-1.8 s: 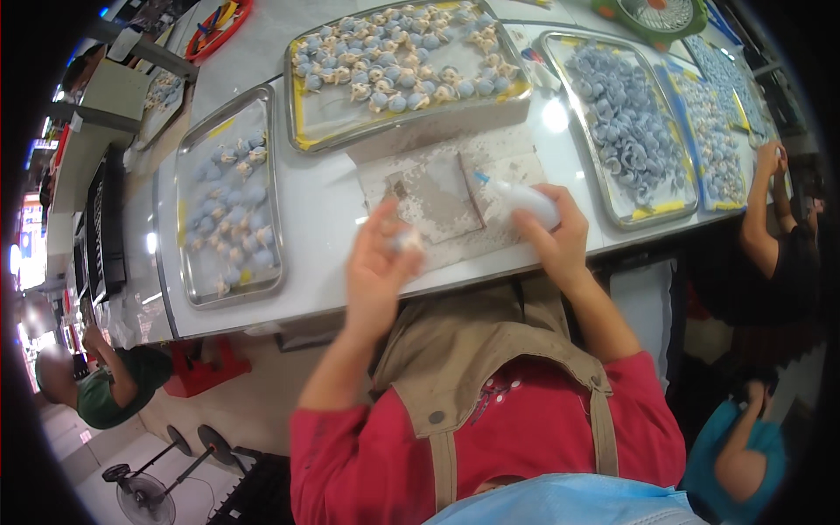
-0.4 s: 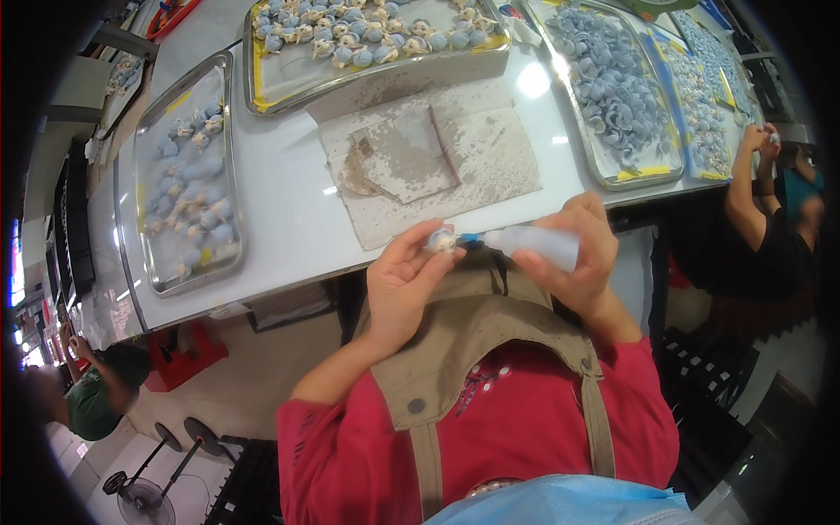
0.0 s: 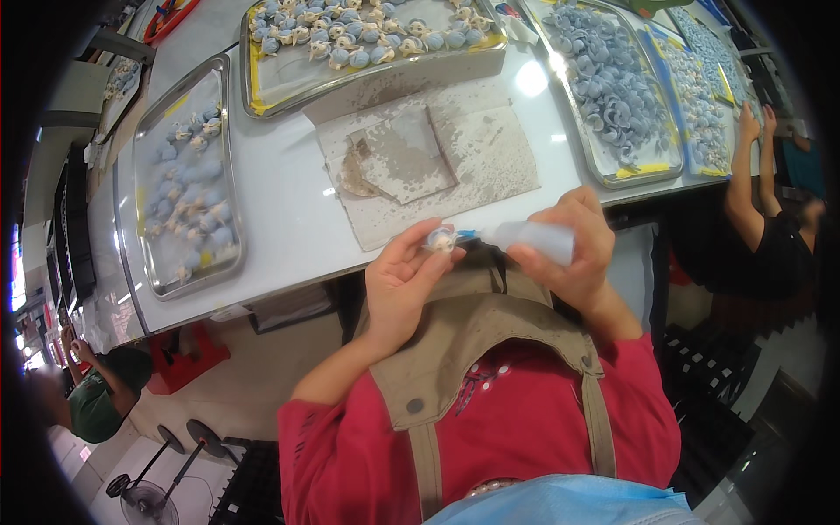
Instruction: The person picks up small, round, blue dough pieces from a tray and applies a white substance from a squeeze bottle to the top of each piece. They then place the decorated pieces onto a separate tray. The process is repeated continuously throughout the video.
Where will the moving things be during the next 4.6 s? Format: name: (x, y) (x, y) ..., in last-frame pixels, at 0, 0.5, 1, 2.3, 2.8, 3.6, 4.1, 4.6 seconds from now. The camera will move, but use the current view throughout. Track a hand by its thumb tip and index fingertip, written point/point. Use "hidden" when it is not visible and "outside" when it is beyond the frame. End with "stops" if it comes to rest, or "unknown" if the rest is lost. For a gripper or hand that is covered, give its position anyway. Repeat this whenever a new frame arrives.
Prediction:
white squeeze bottle with blue nozzle: (532, 240) (497, 146) (494, 133) stops
small round blue and cream figurine head: (441, 240) (433, 235) (457, 235) (460, 245) (466, 252) (462, 258) (460, 250) (471, 265)
small blue cap-shaped piece: hidden hidden hidden (463, 244) (467, 254) (463, 259) (462, 250) (472, 266)
left hand: (443, 256)/(436, 220) (435, 250)/(427, 213) (456, 252)/(450, 214) (469, 264)/(460, 222) (473, 270)/(465, 228) (471, 278)/(460, 235) (471, 270)/(464, 224) (477, 284)/(474, 245)
right hand: (513, 248)/(539, 226) (501, 143)/(512, 138) (602, 129)/(601, 117) (486, 258)/(487, 252) (502, 261)/(494, 252) (490, 259)/(487, 256) (479, 255)/(484, 239) (479, 279)/(453, 236)

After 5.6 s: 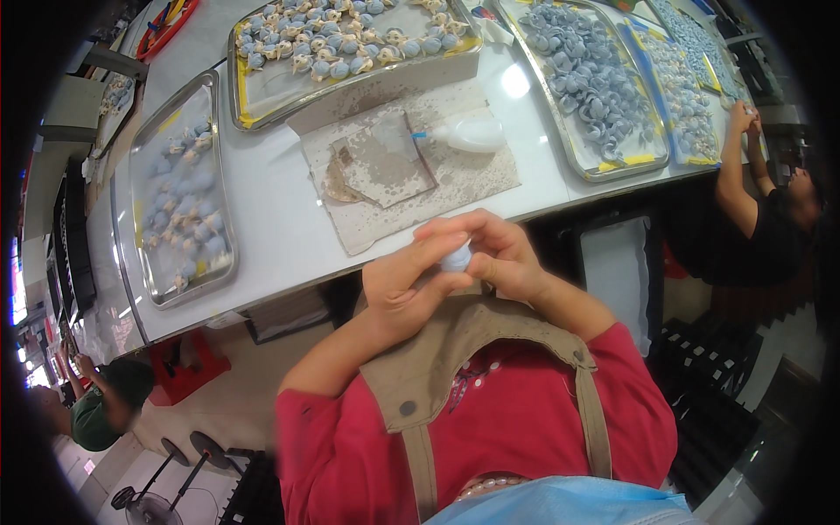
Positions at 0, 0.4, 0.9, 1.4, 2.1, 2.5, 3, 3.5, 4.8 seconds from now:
white squeeze bottle with blue nozzle: (470, 134) (470, 134) (470, 134) (470, 134) (475, 148) (524, 223) (512, 247) (520, 239) (469, 134)
small round blue and cream figurine head: (454, 257) (448, 259) (432, 259) hidden hidden hidden hidden hidden hidden
small blue cap-shaped piece: (455, 259) (448, 259) (432, 260) hidden hidden hidden hidden hidden hidden
small round blue and cream figurine head: hidden hidden hidden hidden (363, 200) (426, 243) (425, 249) (423, 246) (438, 245)
left hand: (462, 280)/(454, 238) (452, 280)/(452, 236) (434, 276)/(437, 242) (226, 160)/(218, 148) (368, 205)/(369, 176) (434, 262)/(427, 225) (437, 268)/(425, 232) (430, 263)/(419, 230) (442, 262)/(433, 230)
right hand: (475, 266)/(437, 229) (459, 276)/(435, 223) (436, 274)/(418, 226) (497, 157)/(496, 143) (478, 163)/(488, 132) (517, 235)/(530, 205) (492, 262)/(520, 229) (498, 251)/(528, 223) (596, 139)/(608, 140)

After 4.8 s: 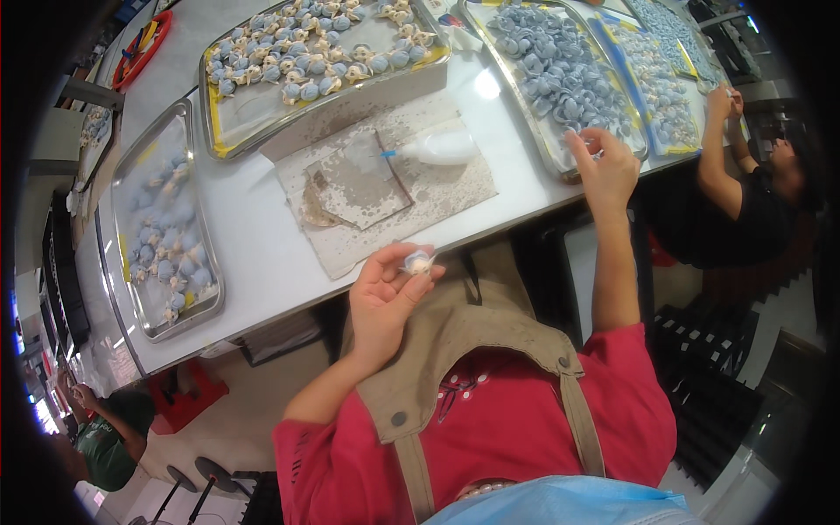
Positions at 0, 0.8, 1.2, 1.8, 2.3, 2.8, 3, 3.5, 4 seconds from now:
small round blue and cream figurine head: (419, 262) (429, 253) (424, 258) (424, 263) (432, 283) (435, 288) (433, 282) (415, 275) (416, 282)
small blue cap-shaped piece: (575, 134) (453, 250) (426, 257) (425, 264) (432, 285) (435, 289) (433, 283) (415, 276) (416, 283)
left hand: (424, 278)/(412, 247) (444, 278)/(429, 232) (435, 275)/(423, 235) (429, 277)/(421, 237) (433, 302)/(430, 265) (438, 305)/(438, 272) (433, 296)/(436, 266) (423, 301)/(412, 252) (429, 298)/(417, 264)
right hand: (572, 139)/(584, 139) (472, 255)/(472, 239) (452, 268)/(444, 260) (452, 285)/(447, 273) (440, 306)/(416, 254) (446, 308)/(423, 267) (443, 300)/(422, 262) (433, 287)/(402, 240) (432, 288)/(401, 252)

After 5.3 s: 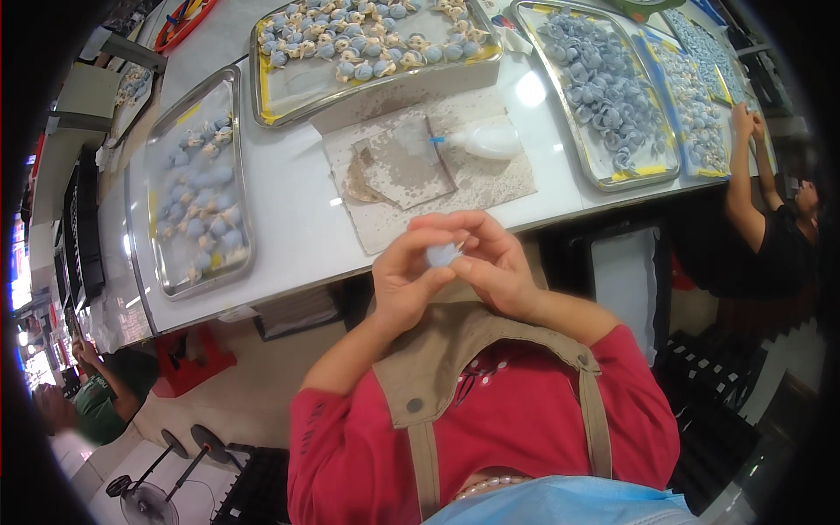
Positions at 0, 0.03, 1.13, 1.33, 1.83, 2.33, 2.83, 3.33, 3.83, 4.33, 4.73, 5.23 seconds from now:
white squeeze bottle with blue nozzle: (488, 140) (488, 140) (488, 140) (488, 140) (483, 139) (529, 211) (526, 231) (523, 234) (530, 232) (532, 219) (478, 140) (484, 129)
small round blue and cream figurine head: hidden hidden hidden (313, 73) (438, 248) (442, 242) (440, 241) (440, 243) (440, 242) (437, 240) (433, 237) (461, 236)
left hand: (454, 275)/(446, 239) (450, 275)/(441, 237) (345, 74)/(348, 61) (329, 78)/(325, 63) (433, 259)/(431, 227) (444, 254)/(438, 224) (447, 258)/(438, 224) (448, 261)/(440, 227) (445, 256)/(435, 225) (438, 251)/(431, 225) (437, 250)/(427, 217) (464, 249)/(457, 220)
right hand: (460, 264)/(438, 223) (458, 264)/(437, 222) (522, 168)/(523, 157) (522, 165)/(522, 155) (501, 142)/(508, 116) (526, 217)/(538, 191) (507, 246)/(535, 217) (505, 246)/(532, 219) (514, 241)/(539, 217) (519, 225)/(539, 204) (498, 137)/(502, 131) (590, 131)/(589, 121)

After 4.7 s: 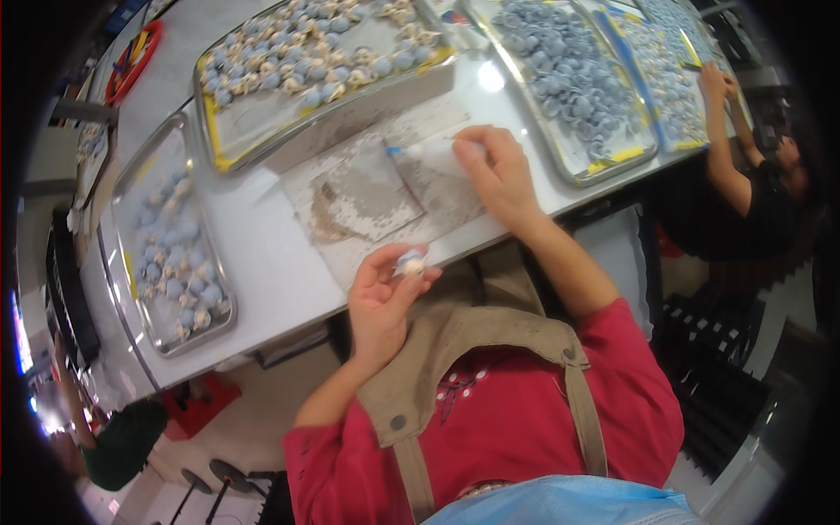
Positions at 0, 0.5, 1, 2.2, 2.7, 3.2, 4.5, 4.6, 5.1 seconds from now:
small round blue and cream figurine head: (411, 264) (439, 258) (446, 257) (442, 271) (455, 290) (453, 301) (435, 276) (436, 273) (436, 259)
small blue cap-shaped piece: hidden hidden hidden (445, 269) (455, 291) (453, 302) (435, 277) (436, 275) (437, 260)
left hand: (416, 277)/(402, 244) (444, 272)/(433, 242) (452, 273)/(441, 241) (452, 285)/(443, 249) (456, 313)/(454, 271) (452, 318)/(452, 284) (439, 295)/(438, 258) (439, 291)/(441, 256) (441, 274)/(439, 247)
right hand: (465, 148)/(468, 140) (561, 123)/(559, 114) (560, 102)/(552, 97) (469, 280)/(465, 268) (464, 311)/(434, 262) (462, 324)/(440, 277) (452, 292)/(423, 245) (455, 288)/(426, 242) (451, 267)/(428, 231)

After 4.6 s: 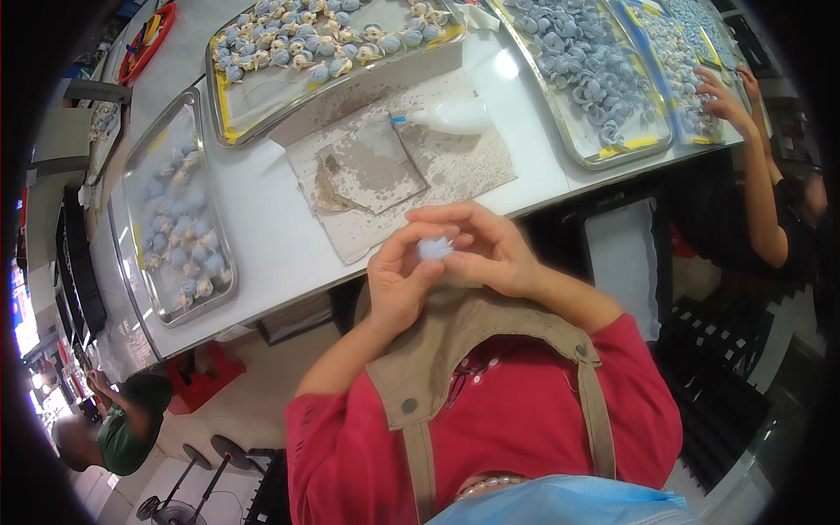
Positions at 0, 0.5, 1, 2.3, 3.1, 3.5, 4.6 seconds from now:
white squeeze bottle with blue nozzle: (454, 117) (454, 117) (454, 117) (503, 196) (501, 242) (512, 235) (454, 155)
left hand: (436, 266)/(440, 231) (439, 250)/(438, 222) (184, 211)/(174, 203) (428, 255)/(423, 222) (433, 264)/(421, 229) (428, 262)/(420, 230) (423, 253)/(412, 220)
right hand: (453, 264)/(426, 216) (450, 243)/(428, 205) (483, 186)/(475, 161) (496, 214)/(509, 178) (482, 256)/(511, 224) (494, 244)/(521, 218) (552, 118)/(555, 114)

